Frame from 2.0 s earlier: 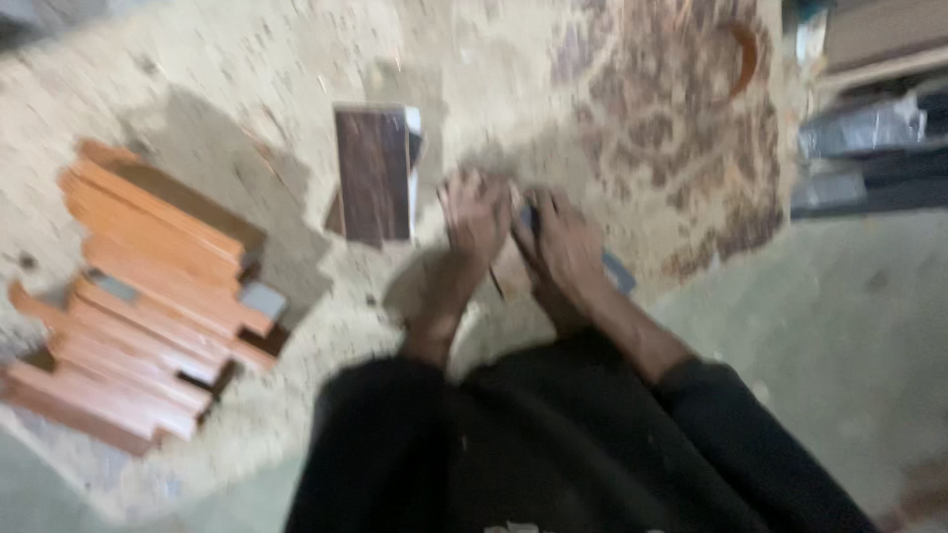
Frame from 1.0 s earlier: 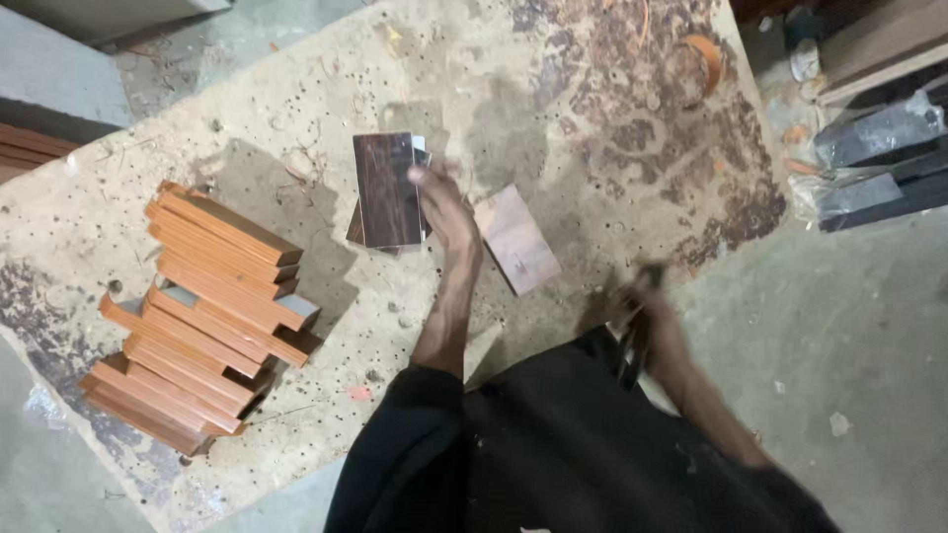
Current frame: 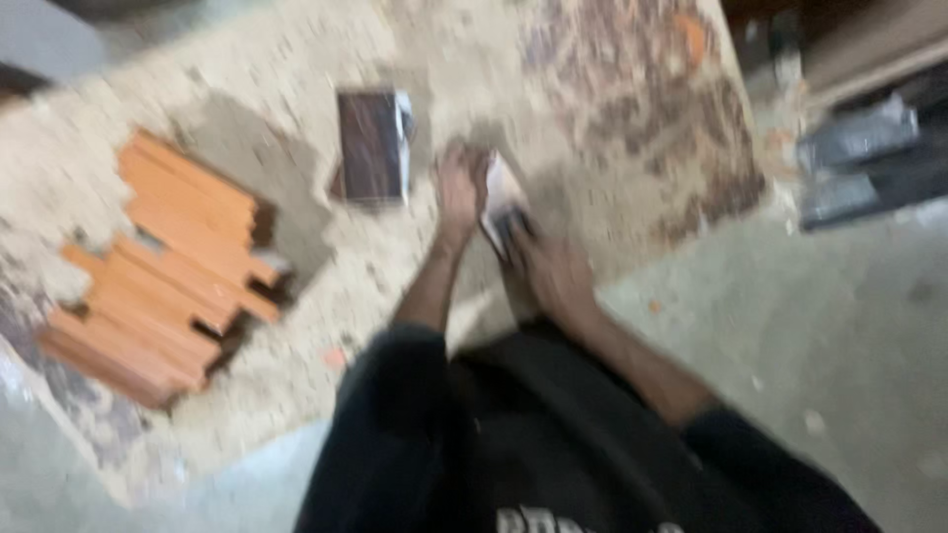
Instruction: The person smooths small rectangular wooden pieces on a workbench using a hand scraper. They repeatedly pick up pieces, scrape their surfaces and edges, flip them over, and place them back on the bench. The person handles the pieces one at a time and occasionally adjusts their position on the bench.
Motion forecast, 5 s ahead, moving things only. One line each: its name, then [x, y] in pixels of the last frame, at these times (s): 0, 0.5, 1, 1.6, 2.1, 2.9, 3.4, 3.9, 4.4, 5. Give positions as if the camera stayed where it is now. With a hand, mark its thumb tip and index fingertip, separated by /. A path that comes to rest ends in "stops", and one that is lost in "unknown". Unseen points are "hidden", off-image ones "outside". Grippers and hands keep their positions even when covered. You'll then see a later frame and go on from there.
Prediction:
flat slotted metal scraper blade: [530, 255] [560, 291] [551, 262] [562, 260] [652, 310] [671, 125] [567, 88] [595, 192] [624, 271] [589, 254]
light brown wooden piece: [504, 200] [536, 249] [517, 252] [521, 272] [558, 268] [528, 140] [521, 102] [616, 151] [616, 151] [555, 143]
left hand: [489, 169]/[490, 166] [486, 187]/[486, 177] [570, 332]/[586, 309] [506, 260]/[494, 232] [527, 313]/[577, 253] [523, 237]/[508, 186] [523, 229]/[498, 183] [475, 153]/[485, 160] [447, 151]/[427, 146] [521, 199]/[530, 185]
right hand: [518, 257]/[513, 222] [550, 301]/[550, 268] [543, 280]/[541, 248] [552, 284]/[575, 231] [632, 299]/[639, 282] [628, 167]/[622, 163] [531, 128]/[538, 122] [611, 238]/[610, 222] [598, 268]/[608, 228] [534, 227]/[557, 207]

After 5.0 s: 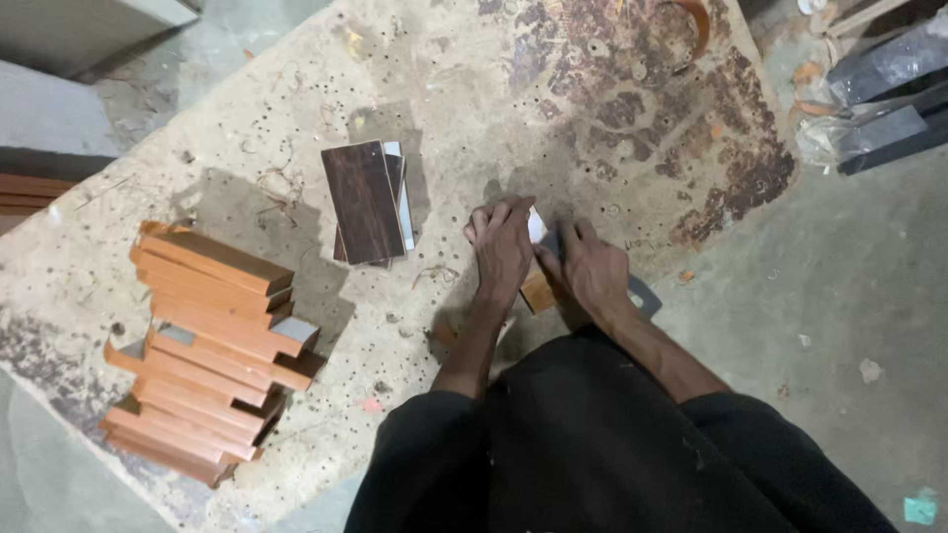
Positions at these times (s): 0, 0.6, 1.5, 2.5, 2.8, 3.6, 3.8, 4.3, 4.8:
flat slotted metal scraper blade: [600, 274] [625, 215] [608, 219] [635, 325] [620, 306] [591, 178] [604, 283] [580, 322] [597, 316]
light brown wooden piece: [533, 264] [522, 213] [495, 202] [508, 293] [510, 261] [524, 277] [522, 284] [495, 356] [494, 305]
left hand: [524, 221]/[531, 205] [548, 226]/[538, 199] [520, 224]/[522, 202] [529, 256]/[522, 235] [519, 209]/[520, 192] [513, 221]/[498, 197] [534, 282]/[495, 226] [514, 319]/[504, 297] [552, 285]/[519, 256]
right hand: [539, 250]/[562, 226] [558, 238]/[550, 198] [532, 234]/[534, 197] [564, 318]/[578, 278] [538, 282]/[558, 251] [573, 174]/[580, 156] [580, 290]/[597, 271] [565, 321]/[576, 277] [589, 324]/[589, 291]

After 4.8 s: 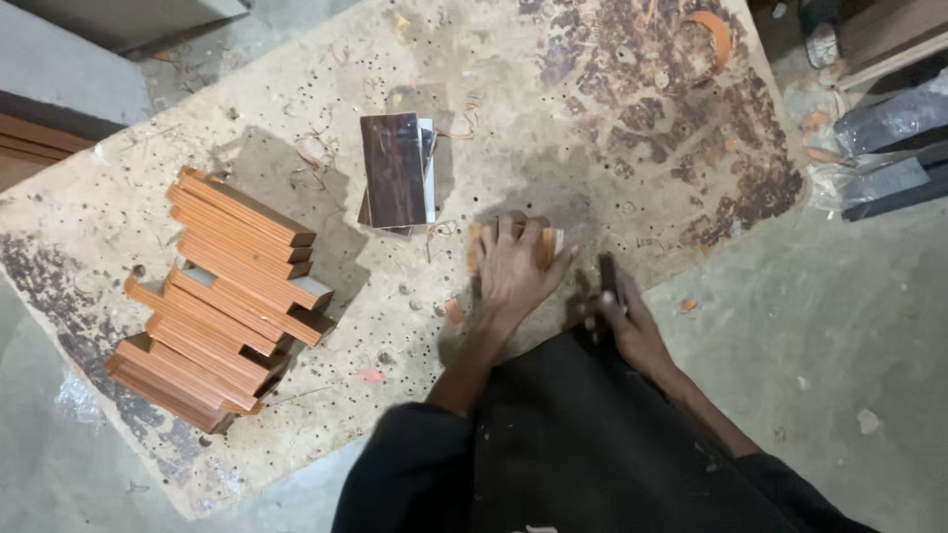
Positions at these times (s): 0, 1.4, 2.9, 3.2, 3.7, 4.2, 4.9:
flat slotted metal scraper blade: [610, 290] [604, 242] [630, 297] [630, 283] [590, 308] [609, 306] [600, 298]
light brown wooden piece: [518, 246] [534, 251] [424, 161] stops
dark glossy wooden piece with orange edges: [173, 378] [173, 378] [173, 378] [173, 378] [173, 378] [221, 417] [183, 432]
dark glossy wooden piece with orange edges: [161, 394] [161, 394] [161, 394] [176, 383] [203, 376] [213, 403] [209, 427]
left hand: [570, 253]/[539, 224] [543, 239]/[526, 228] [368, 241]/[309, 223] [168, 371]/[165, 377] [215, 377]/[190, 395] [227, 401]/[161, 441] [234, 414]/[160, 438]
right hand: [603, 295]/[603, 267] [613, 225]/[612, 225] [607, 284]/[613, 263] [618, 282]/[612, 253] [575, 315]/[567, 269] [589, 305]/[583, 262] [589, 313]/[579, 269]

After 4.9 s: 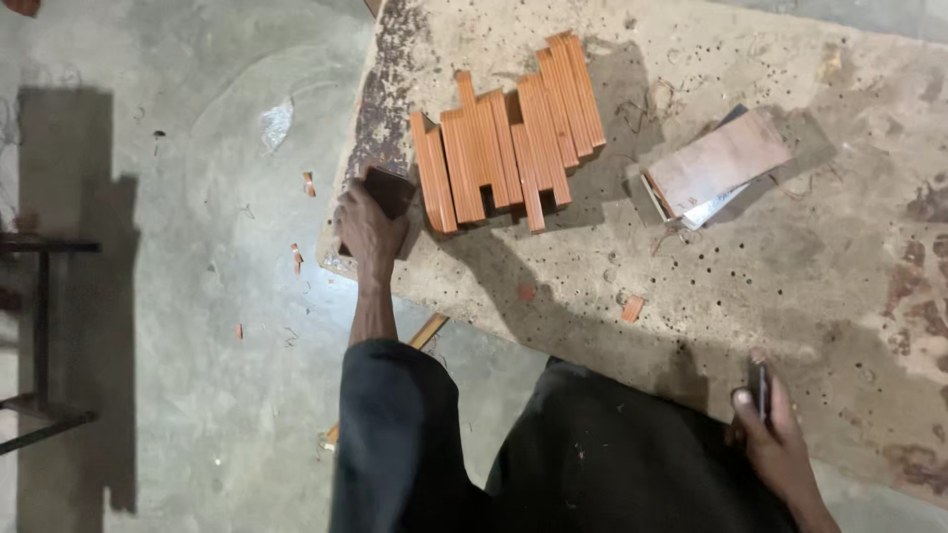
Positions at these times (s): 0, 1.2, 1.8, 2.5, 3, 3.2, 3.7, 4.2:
flat slotted metal scraper blade: [761, 400] [806, 427] [755, 335] [789, 404] [773, 326] [813, 355] [826, 456] [830, 447]
dark glossy wooden piece with orange edges: [381, 203] [673, 350] [693, 340] [719, 342] [707, 336] [710, 342] [725, 305] [749, 339]
left hand: [402, 224]/[355, 194] [714, 356]/[719, 343] [702, 356]/[708, 330] [715, 332]/[718, 321] [707, 338]/[706, 326] [720, 360]/[716, 325] [690, 346]/[696, 301] [714, 376]/[715, 336]
right hand: [743, 402]/[759, 362] [819, 462]/[830, 424] [768, 345]/[771, 330] [803, 424]/[806, 413] [773, 351]/[774, 343] [835, 369]/[828, 356] [830, 453]/[823, 435] [836, 434]/[875, 419]

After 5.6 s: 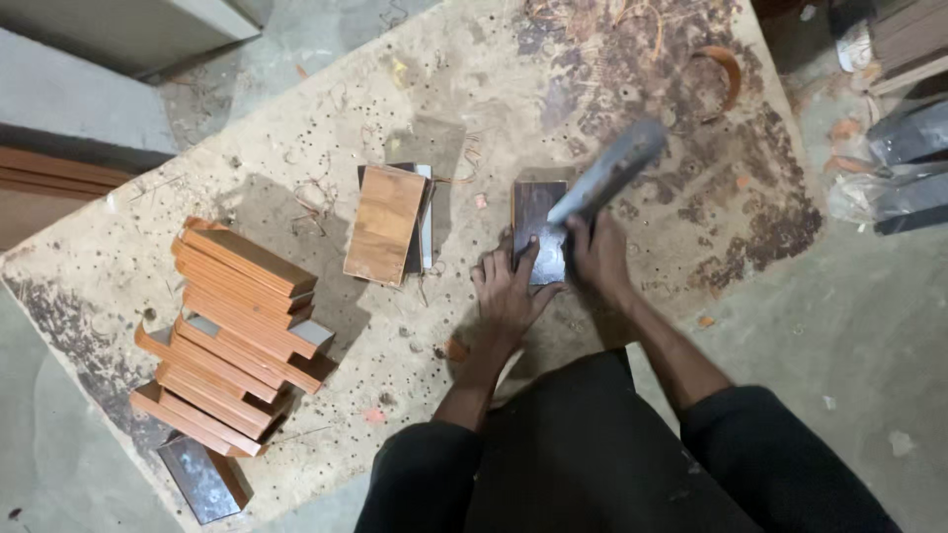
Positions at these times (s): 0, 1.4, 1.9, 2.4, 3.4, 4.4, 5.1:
flat slotted metal scraper blade: [607, 173] [620, 289] [629, 212] [623, 289] [630, 261] [609, 174] [625, 164]
dark glossy wooden piece with orange edges: [539, 232] [554, 283] [570, 310] [540, 259] [527, 301] [541, 262] [546, 241]
left hand: [563, 285]/[532, 238] [543, 243]/[553, 222] [572, 257]/[549, 226] [527, 236]/[531, 217] [501, 297]/[479, 281] [534, 225]/[517, 189] [561, 305]/[545, 261]
right hand: [575, 216]/[581, 205] [553, 257]/[575, 231] [583, 261]/[554, 240] [552, 274]/[572, 246] [563, 292]/[546, 256] [538, 190]/[552, 167] [592, 211]/[603, 201]

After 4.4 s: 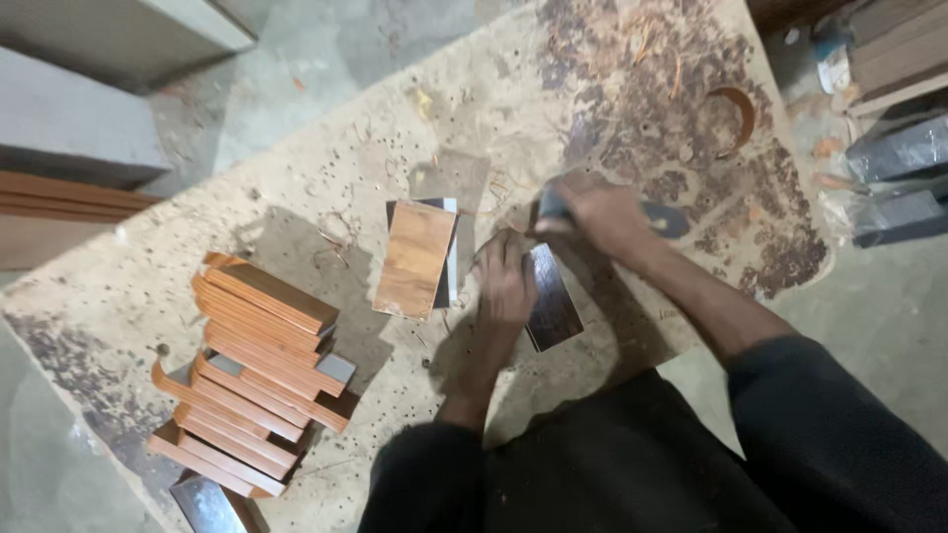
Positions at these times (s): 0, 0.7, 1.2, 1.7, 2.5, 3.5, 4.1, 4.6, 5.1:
flat slotted metal scraper blade: [615, 213] [627, 200] [616, 222] [624, 284] [638, 425] [655, 328] [665, 402] [644, 369] [620, 316]
dark glossy wooden piece with orange edges: [548, 298] [552, 275] [551, 282] [548, 279] [545, 323] [553, 335] [581, 335] [570, 326] [572, 339]
left hand: [540, 261]/[523, 225] [567, 338]/[551, 296] [568, 341]/[546, 305] [568, 340]/[542, 304] [548, 322]/[507, 293] [580, 299]/[577, 288] [586, 307]/[591, 292] [543, 298]/[546, 270] [544, 294]/[547, 277]
right hand: [545, 227]/[558, 204] [595, 245]/[605, 234] [584, 272]/[589, 263] [591, 324]/[602, 311] [623, 398]/[626, 367] [589, 316]/[600, 272] [629, 394]/[633, 350] [579, 350]/[593, 318] [560, 313]/[563, 287]

